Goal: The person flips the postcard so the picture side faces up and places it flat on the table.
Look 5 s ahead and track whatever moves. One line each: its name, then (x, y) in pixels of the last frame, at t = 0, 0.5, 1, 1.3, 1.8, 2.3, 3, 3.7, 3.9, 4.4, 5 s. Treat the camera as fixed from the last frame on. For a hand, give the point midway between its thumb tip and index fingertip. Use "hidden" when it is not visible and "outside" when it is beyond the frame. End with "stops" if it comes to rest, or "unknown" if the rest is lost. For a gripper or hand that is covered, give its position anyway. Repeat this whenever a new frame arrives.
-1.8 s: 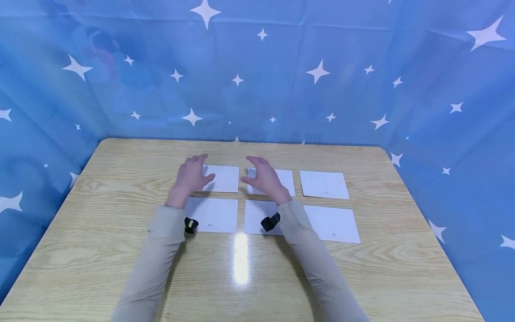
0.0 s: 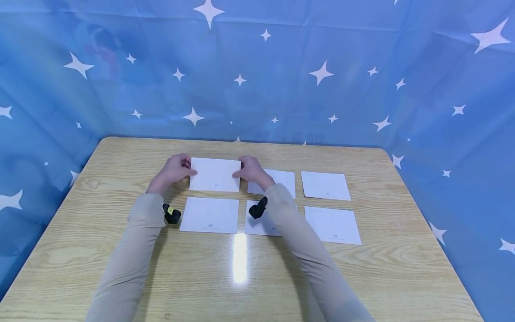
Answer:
left hand: (199, 169) (198, 167) (198, 168) (197, 168) (199, 173) (200, 174) (203, 175) (204, 178) (204, 179) (204, 180) (219, 169)
right hand: (240, 173) (246, 169) (243, 166) (244, 169) (244, 175) (242, 177) (241, 180) (242, 183) (242, 183) (243, 184) (256, 173)

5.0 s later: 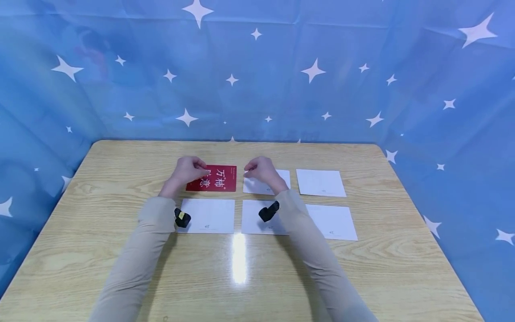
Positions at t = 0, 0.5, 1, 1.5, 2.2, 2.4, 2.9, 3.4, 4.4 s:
dark red postcard with small text: (266, 182) (266, 182) (266, 182) (269, 182) (269, 181) (270, 179) (271, 174) (271, 169) (271, 168)
left hand: (214, 170) (243, 167) (258, 169) (260, 174) (260, 174) (260, 172) (256, 168) stops
right hand: (250, 172) (270, 168) (281, 173) (282, 176) (286, 177) (288, 175) (299, 172) stops

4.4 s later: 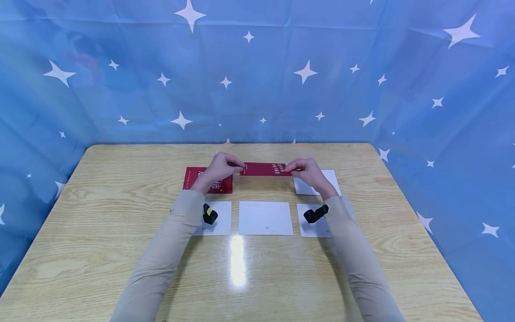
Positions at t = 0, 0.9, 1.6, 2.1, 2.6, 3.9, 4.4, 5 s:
dark red postcard with small text: (266, 169) (266, 175) (266, 178) stops
left hand: (250, 168) (253, 174) (253, 177) (254, 179) (254, 182) (305, 177) (305, 179) (308, 174)
right hand: (294, 171) (292, 178) (291, 181) (290, 182) (289, 183) (334, 176) (333, 176) (345, 181)

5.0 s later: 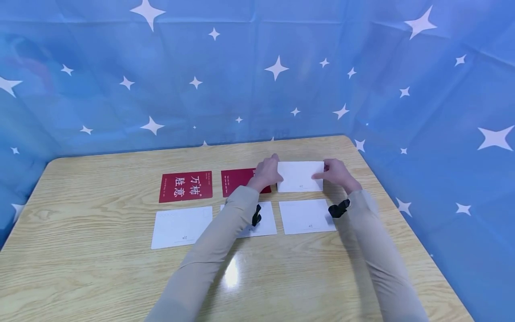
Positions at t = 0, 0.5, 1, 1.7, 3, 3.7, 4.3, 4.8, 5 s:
right hand: (324, 175) (329, 172) (330, 171) (334, 168) (331, 170) (329, 174) (326, 176) stops

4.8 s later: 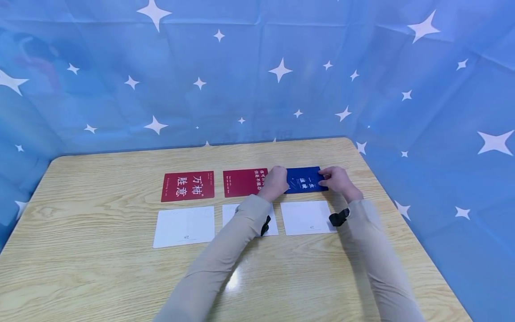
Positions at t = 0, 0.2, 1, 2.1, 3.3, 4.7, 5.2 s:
left hand: (292, 182) (292, 182) (291, 174) (261, 172) (200, 199) (165, 219) (165, 219)
right hand: (326, 178) (326, 179) (323, 174) (288, 176) (231, 202) (211, 218) (211, 218)

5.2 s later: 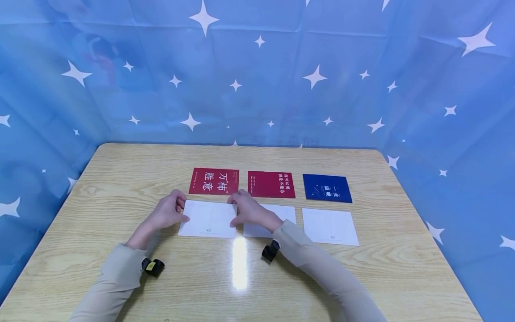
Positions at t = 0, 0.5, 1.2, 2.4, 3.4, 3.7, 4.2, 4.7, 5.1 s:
left hand: (192, 210) (191, 214) (186, 215) (188, 216) (190, 217) (191, 218) (191, 218) (200, 210) (223, 206)
right hand: (234, 215) (236, 215) (239, 212) (241, 216) (234, 220) (234, 220) (234, 221) (239, 211) (252, 205)

